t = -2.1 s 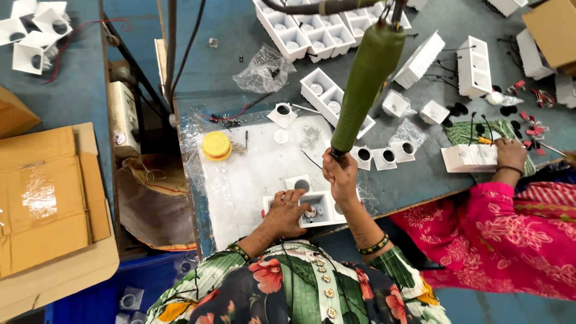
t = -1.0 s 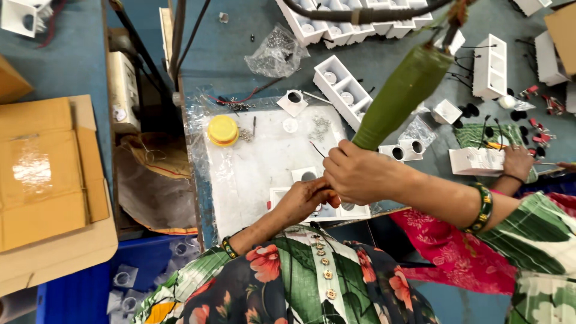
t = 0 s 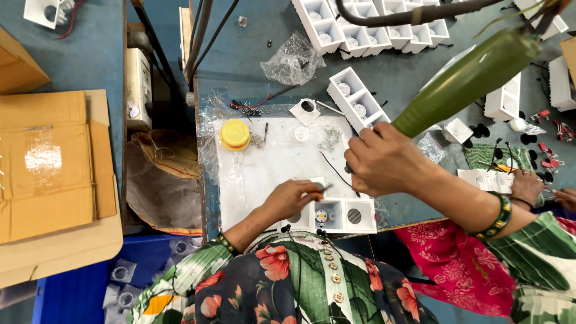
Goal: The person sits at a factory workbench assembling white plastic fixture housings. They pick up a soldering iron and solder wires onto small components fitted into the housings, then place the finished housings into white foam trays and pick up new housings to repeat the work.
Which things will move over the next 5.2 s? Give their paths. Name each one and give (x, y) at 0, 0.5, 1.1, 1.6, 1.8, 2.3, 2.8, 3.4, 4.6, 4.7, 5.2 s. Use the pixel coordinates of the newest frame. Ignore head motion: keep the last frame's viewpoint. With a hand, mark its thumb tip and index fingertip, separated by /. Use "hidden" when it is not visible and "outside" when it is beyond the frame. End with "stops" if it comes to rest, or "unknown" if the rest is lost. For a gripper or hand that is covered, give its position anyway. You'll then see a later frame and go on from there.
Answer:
green electric screwdriver: (455, 90) (433, 94) (445, 100) (438, 104) (447, 110) (431, 123) (396, 152) (437, 192) (390, 202) stops
dark screwdriver bit: (324, 188) (274, 156) stops
thin screwdriver bit: (265, 132) hidden hidden (343, 203) (348, 207) hidden hidden (381, 229) hidden hidden hidden
left hand: (318, 194)/(319, 193) (274, 131)/(265, 126) (328, 188)/(330, 182) (335, 203)/(338, 199) (339, 206)/(342, 208) (344, 209)/(347, 199) (351, 203)/(347, 191) (323, 242)/(326, 208) (334, 247)/(338, 212) (333, 246)/(339, 212) (335, 246)/(342, 208)
right hand: (359, 168)/(367, 159) (362, 176)/(370, 167) (366, 189)/(371, 178) (363, 201)/(369, 191) (370, 207)/(374, 196) (365, 230)/(361, 207) (442, 150)/(377, 138) (463, 211)/(412, 188) (371, 208)/(369, 199) stops

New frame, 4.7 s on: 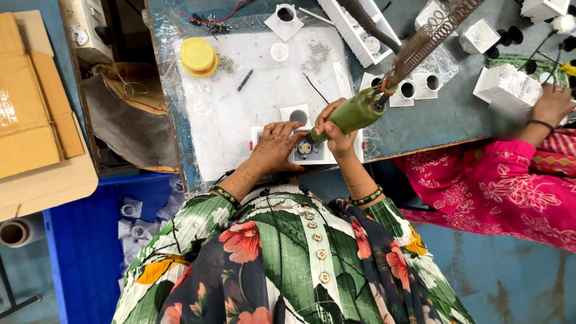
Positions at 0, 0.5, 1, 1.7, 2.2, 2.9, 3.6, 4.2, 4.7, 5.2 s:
green electric screwdriver: (349, 114) (348, 116) (349, 115) (349, 129) (343, 136) (363, 126) (371, 122) (368, 108) (345, 115) (348, 116)
left hand: (299, 171)/(304, 135) (301, 170)/(307, 130) (300, 169)/(305, 128) (296, 170)/(303, 146) (297, 169)/(303, 143) (298, 153)/(301, 137) (306, 158)/(307, 147) (280, 94)/(282, 86) (299, 170)/(305, 132) (296, 168)/(304, 136)
right hand: (325, 123)/(328, 113) (322, 123)/(326, 114) (325, 123)/(328, 113) (323, 137)/(327, 126) (317, 142)/(323, 131) (334, 135)/(337, 120) (341, 132)/(346, 118) (336, 121)/(339, 107) (319, 126)/(323, 113) (322, 125)/(326, 114)

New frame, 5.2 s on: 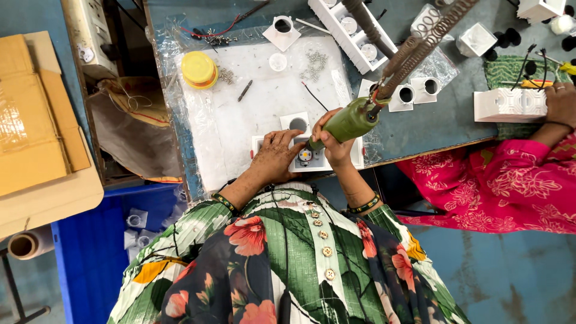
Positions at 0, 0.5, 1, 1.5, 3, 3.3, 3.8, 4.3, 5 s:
green electric screwdriver: (347, 122) (344, 125) (343, 126) (341, 127) (370, 112) (369, 125) (369, 131) (372, 133) (375, 132)
left hand: (299, 177)/(305, 145) (295, 176)/(303, 145) (294, 178)/(300, 147) (295, 181)/(300, 148) (300, 157)/(299, 157) (295, 158)/(294, 159) (297, 156)/(295, 158) (290, 165)/(295, 157) (248, 95)/(246, 81)
right hand: (322, 133)/(324, 122) (318, 135)/(322, 123) (319, 136)/(322, 124) (316, 137)/(320, 125) (338, 130)/(340, 113) (337, 141)/(340, 127) (336, 145)/(340, 134) (342, 145)/(346, 134) (345, 145)/(349, 132)

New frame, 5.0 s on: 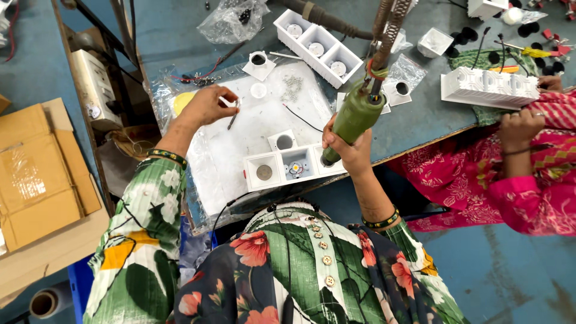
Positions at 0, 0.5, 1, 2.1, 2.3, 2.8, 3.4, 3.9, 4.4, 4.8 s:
green electric screwdriver: (355, 119) (323, 122) (317, 119) (307, 115) (300, 106) (212, 62) (210, 59) (209, 57) (209, 54) (207, 50)
small white LED holder ring: (233, 102) (214, 102) (222, 96) (227, 96) stops
left hand: (237, 112)/(235, 100) (228, 107)/(223, 97) (227, 91)/(228, 92) (234, 94)/(233, 81) (252, 102)/(256, 79) (233, 64)/(225, 41) (218, 58)/(215, 48) (226, 68)/(224, 49) (223, 78)/(226, 71) (218, 82)/(221, 75)
right hand: (329, 136)/(331, 125) (300, 146)/(308, 137) (293, 142)/(305, 137) (284, 140)/(294, 129) (278, 136)/(289, 125) (279, 171)/(284, 160) (310, 180)/(312, 176) stops

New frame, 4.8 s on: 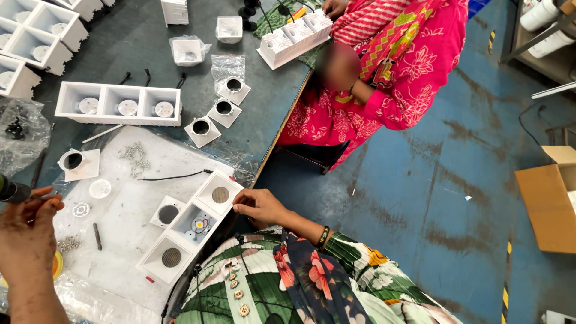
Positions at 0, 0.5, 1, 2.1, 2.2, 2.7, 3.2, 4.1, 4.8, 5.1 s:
green electric screwdriver: (5, 188) outside outside outside outside outside outside outside outside hidden
thin screwdriver bit: hidden (27, 196) (20, 192) hidden hidden (7, 198) outside stops
left hand: (54, 206)/(50, 197) (53, 205)/(49, 200) (47, 201)/(46, 201) (46, 197)/(47, 202) (45, 196)/(46, 201) (45, 198)/(43, 203) (53, 193)/(60, 196) (128, 238)/(115, 231) (155, 240)/(150, 239) (154, 242)/(147, 244)

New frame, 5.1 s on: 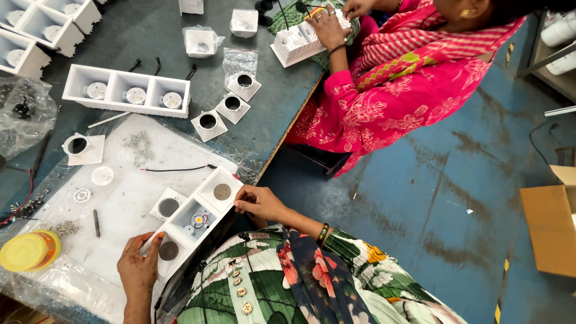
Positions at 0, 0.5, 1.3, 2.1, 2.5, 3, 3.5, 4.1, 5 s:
white three-compartment fixture housing: (193, 222) (196, 223) (200, 205) (195, 214) (196, 216) (196, 215) stops
left hand: (160, 235)/(154, 236) (157, 238)/(140, 235) (157, 200)/(147, 202) (143, 223)/(145, 219) (138, 232)/(144, 226) (131, 238)/(143, 230) (125, 240)/(140, 230) (126, 239)/(144, 228) (140, 234)/(150, 227)
right hand: (237, 203)/(237, 202) (254, 180)/(256, 184) (240, 171)/(240, 165) (233, 171)/(233, 173) (233, 170)/(233, 174) (234, 167)/(234, 176) (235, 166)/(236, 177) stops

